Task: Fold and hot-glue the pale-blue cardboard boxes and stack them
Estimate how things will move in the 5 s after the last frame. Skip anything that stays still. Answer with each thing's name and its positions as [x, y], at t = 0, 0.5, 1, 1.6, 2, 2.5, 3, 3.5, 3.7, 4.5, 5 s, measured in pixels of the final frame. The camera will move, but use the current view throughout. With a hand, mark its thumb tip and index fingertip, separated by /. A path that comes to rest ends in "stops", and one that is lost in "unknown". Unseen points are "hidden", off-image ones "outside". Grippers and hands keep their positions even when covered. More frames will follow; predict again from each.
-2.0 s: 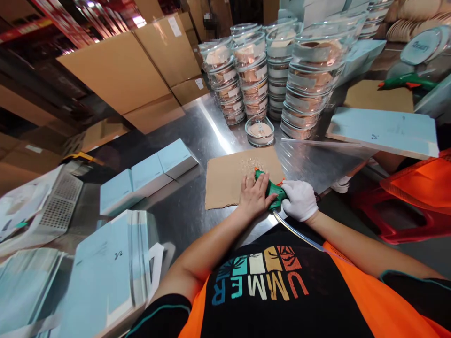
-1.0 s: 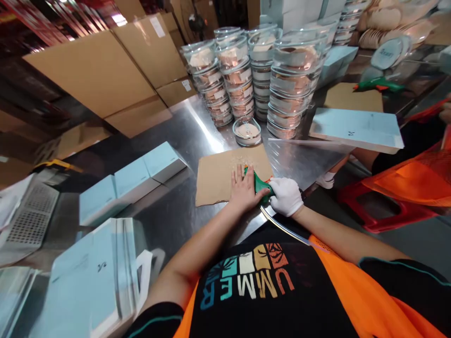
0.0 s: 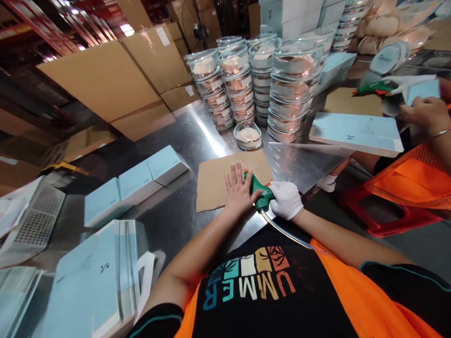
left hand: [260, 190]/[250, 171] [257, 189]/[248, 173] [258, 189]/[250, 175] [257, 187]/[249, 172] [256, 194]/[249, 178] [249, 189]/[239, 177] [259, 202]/[254, 184] [257, 192]/[247, 174] [249, 190]/[236, 175] [254, 182]/[253, 174] [234, 185]/[235, 190]

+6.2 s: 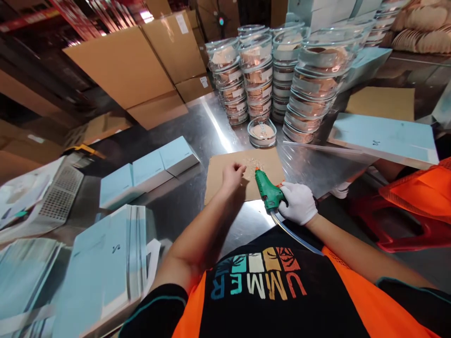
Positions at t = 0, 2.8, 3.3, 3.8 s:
green hot glue gun: [269, 191] [271, 174] stops
pale-blue cardboard box: [93, 266] [108, 257] [120, 222] [167, 227]
left hand: [245, 167]/[242, 171] [90, 259]/[71, 273] [86, 234]/[94, 238] [191, 204]/[186, 178]

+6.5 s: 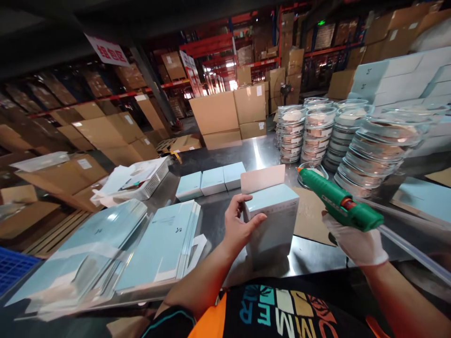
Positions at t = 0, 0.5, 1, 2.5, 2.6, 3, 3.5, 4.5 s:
green hot glue gun: hidden [328, 203] hidden [321, 218] [321, 218] [321, 218] [321, 218] [318, 211]
pale-blue cardboard box: [271, 221] [271, 225] [281, 229] [218, 155] [228, 170] [265, 209] [278, 217] [263, 221]
round glass lidded container: [315, 171] [315, 171] [315, 171] [313, 177] [314, 175] [319, 178] [272, 215] hidden
left hand: [265, 212]/[251, 199] [253, 207]/[244, 198] [265, 211]/[258, 200] [219, 188]/[194, 173] [227, 199]/[209, 187] [254, 232]/[242, 210] [269, 248]/[256, 216] [254, 223]/[250, 211]

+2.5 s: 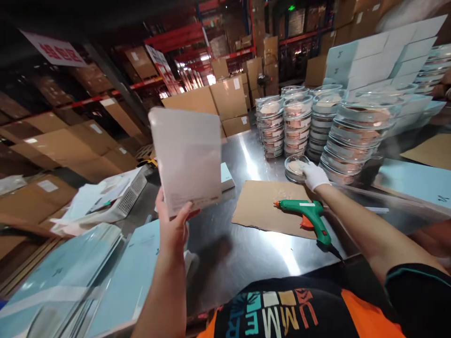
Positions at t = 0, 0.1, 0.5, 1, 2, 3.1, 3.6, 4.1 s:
green hot glue gun: [307, 212] [307, 212] [307, 212] [307, 212] [306, 205] hidden [297, 209] [304, 209]
pale-blue cardboard box: [187, 161] [204, 176] [247, 212] [262, 221] [242, 232] [247, 233] [243, 237] [252, 241]
round glass lidded container: [297, 169] [297, 167] [296, 178] [252, 222] hidden hidden hidden hidden
left hand: [192, 200]/[163, 186] [205, 210]/[185, 198] [241, 239]/[227, 215] [257, 255]/[242, 220] [236, 234]/[233, 218] [245, 232]/[237, 217] [227, 227]/[228, 214] [233, 242]/[226, 226]
right hand: [300, 174]/[297, 167] [303, 169]/[299, 166] [313, 156]/[305, 160] [289, 230]/[290, 196] [312, 223]/[311, 215] unknown

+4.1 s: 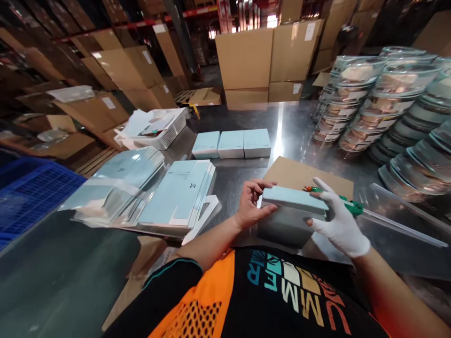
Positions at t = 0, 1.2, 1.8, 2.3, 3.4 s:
pale-blue cardboard box: [290, 216] hidden [208, 134] [207, 138] [207, 138]
pale-blue cardboard box: [178, 192] [178, 192] [178, 192] [181, 190] [310, 201]
right hand: [303, 216]/[309, 196] [290, 233]/[284, 220] [289, 230]/[281, 225] [287, 225]/[282, 222] [337, 217]/[314, 186]

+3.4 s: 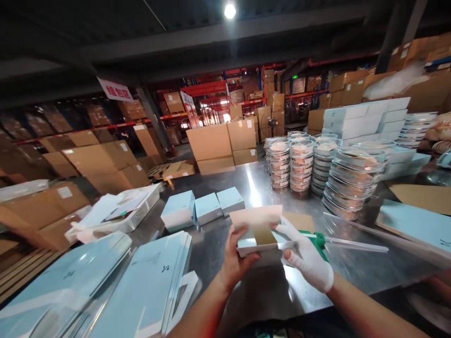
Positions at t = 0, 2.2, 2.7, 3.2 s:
green hot glue gun: [315, 241] [295, 248] [311, 225] hidden
pale-blue cardboard box: [261, 239] [269, 239] [265, 248] [278, 252]
left hand: [258, 255]/[245, 232] [267, 243]/[255, 227] [252, 233]/[243, 222] [263, 239]/[257, 227]
right hand: [279, 246]/[268, 227] [286, 252]/[286, 256] [303, 226]/[303, 233] unknown

